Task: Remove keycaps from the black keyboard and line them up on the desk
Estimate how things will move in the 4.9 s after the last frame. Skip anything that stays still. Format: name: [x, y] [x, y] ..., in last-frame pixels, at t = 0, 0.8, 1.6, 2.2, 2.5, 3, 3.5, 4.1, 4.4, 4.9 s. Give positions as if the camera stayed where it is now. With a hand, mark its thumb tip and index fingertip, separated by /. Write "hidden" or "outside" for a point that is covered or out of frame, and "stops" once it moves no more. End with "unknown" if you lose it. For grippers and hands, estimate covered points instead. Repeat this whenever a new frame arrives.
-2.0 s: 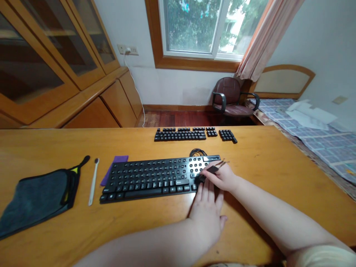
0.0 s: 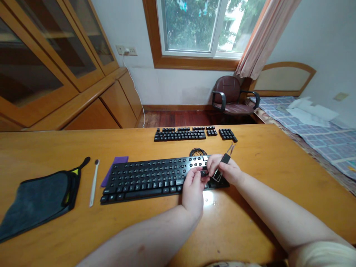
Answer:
wire keycap puller: [225, 159] [224, 169] [215, 171] [220, 148] [219, 147] [219, 149] [217, 146] stops
small black keycap: [204, 174] [218, 186] [204, 176] [218, 147] [216, 146] [215, 145] [215, 140] stops
left hand: [201, 171]/[202, 170] [217, 186]/[217, 186] [200, 173]/[199, 176] [200, 176]/[200, 172] [201, 178]/[200, 173] [203, 180]/[201, 173] [204, 181]/[203, 174] stops
right hand: [218, 165]/[209, 175] [225, 186]/[217, 182] [207, 182]/[202, 174] [219, 149]/[219, 147] [217, 148]/[216, 145] [219, 150]/[217, 146] [218, 148]/[216, 139] [216, 146]/[216, 137] stops

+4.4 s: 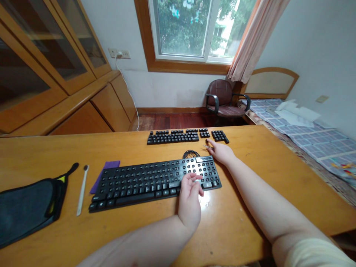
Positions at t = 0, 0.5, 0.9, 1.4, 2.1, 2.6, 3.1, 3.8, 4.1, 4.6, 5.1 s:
black keyboard: [157, 180] [157, 180] [157, 180] [157, 180] [157, 180] [162, 180] [174, 179] stops
wire keycap puller: [209, 148] [209, 147] [209, 146] [210, 145] [194, 178] [193, 179] [203, 163] [202, 167] [200, 166] [199, 170] [201, 171]
left hand: [198, 183]/[196, 177] [197, 183]/[196, 177] [197, 184]/[196, 177] [198, 183]/[198, 177] [230, 223]/[234, 224] [231, 223]/[234, 224] [225, 216]/[223, 194] [224, 215]/[220, 190] unknown
right hand: [208, 148]/[208, 140] [208, 147]/[208, 140] [208, 148]/[208, 140] [209, 147]/[210, 138] [192, 179]/[190, 174] [196, 179]/[195, 176] [203, 165]/[203, 171] [197, 166]/[200, 169] [195, 166]/[199, 170] [193, 175]/[196, 176] [196, 169]/[197, 175]

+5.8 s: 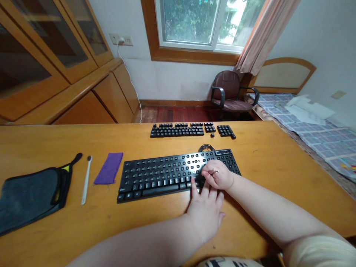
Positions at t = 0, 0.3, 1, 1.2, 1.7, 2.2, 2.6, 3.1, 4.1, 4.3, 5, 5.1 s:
wire keycap puller: [208, 173] [209, 171] [208, 174] [208, 174] [210, 172] [213, 158] [220, 153] [217, 157] [212, 174] [211, 179] [217, 139] [207, 135]
wide black keycap: [198, 178] [198, 178] [198, 178] [198, 178] [194, 178] [197, 175] [203, 175] [201, 175] [196, 169] [196, 169] [208, 136] [203, 136]
left hand: [227, 212]/[223, 191] [227, 213]/[223, 191] [228, 216]/[222, 190] [228, 217]/[221, 190] [227, 217]/[221, 192] [229, 211]/[224, 188] [211, 179]/[207, 175] [206, 175]/[205, 171] [199, 169]/[194, 163] [199, 168]/[193, 162] [219, 190]/[222, 186] [225, 197]/[227, 194]
right hand: [203, 173]/[203, 176] [204, 171]/[203, 175] [203, 175]/[202, 178] [203, 174]/[202, 177] [205, 172]/[203, 176] [210, 154]/[207, 162] [220, 141]/[217, 151] [216, 146]/[214, 156] [203, 172]/[198, 165] [203, 172]/[197, 166] [207, 140]/[207, 137] [204, 138]/[205, 136]

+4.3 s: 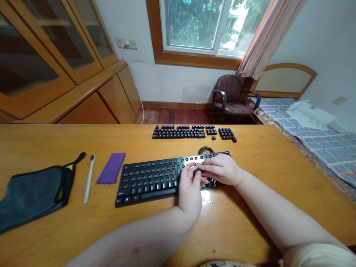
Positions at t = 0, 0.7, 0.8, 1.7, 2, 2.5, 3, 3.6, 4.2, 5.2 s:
wire keycap puller: [212, 181] [218, 141] [209, 137] [208, 138] [208, 137] [207, 140] [206, 141] [206, 138] [209, 134] [209, 137]
wide black keycap: [197, 171] [210, 139] [204, 138] [202, 139] [202, 138] [201, 140] [201, 142] [202, 139] stops
left hand: [200, 170]/[195, 164] [220, 193]/[223, 189] [225, 200]/[228, 197] [228, 205]/[232, 203] stops
right hand: [204, 174]/[199, 168] [209, 143]/[209, 139] [206, 141]/[207, 139] [205, 141]/[205, 139] [205, 139]/[205, 138] [203, 143]/[205, 143] [203, 143]/[204, 142] [203, 139]/[203, 140] [206, 135]/[206, 135] [204, 140]/[209, 141]

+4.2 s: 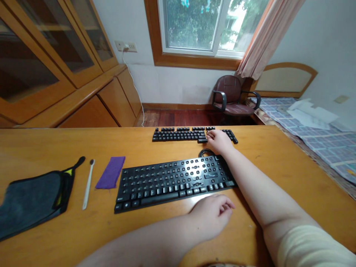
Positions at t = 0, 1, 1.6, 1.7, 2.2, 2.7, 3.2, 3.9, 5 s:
wire keycap puller: [210, 136] [209, 138] [209, 138] [209, 138] [209, 137] [218, 131] [199, 122] [200, 125] [198, 126]
right hand: [207, 137]/[207, 136] [204, 142]/[209, 143] [203, 142]/[209, 143] [203, 142]/[209, 143] [203, 143]/[209, 143] [212, 129]/[212, 133] [199, 124]/[197, 126] [198, 128]/[198, 130] [197, 130]/[197, 130]

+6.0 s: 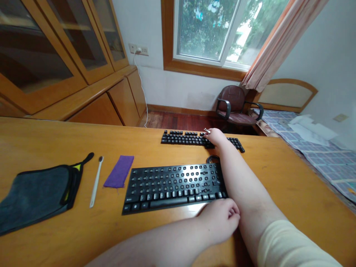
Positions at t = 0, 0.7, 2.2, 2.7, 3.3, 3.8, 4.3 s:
black keyboard: [182, 185] [182, 185] [182, 185] [182, 185] [182, 185] [197, 186] [194, 186]
wire keycap puller: [207, 131] [214, 129] [212, 130] [206, 132] [208, 131] [243, 127] [239, 175]
left hand: [236, 218]/[238, 217] [236, 217]/[238, 218] [236, 218]/[238, 218] [236, 218]/[239, 218] [237, 218]/[241, 218] [235, 221]/[231, 195] [232, 226]/[226, 197]
right hand: [204, 136]/[205, 136] [211, 134]/[214, 137] [210, 134]/[213, 137] [204, 135]/[204, 135] [204, 129]/[206, 133] [249, 121]/[234, 128] [228, 174]/[226, 173]

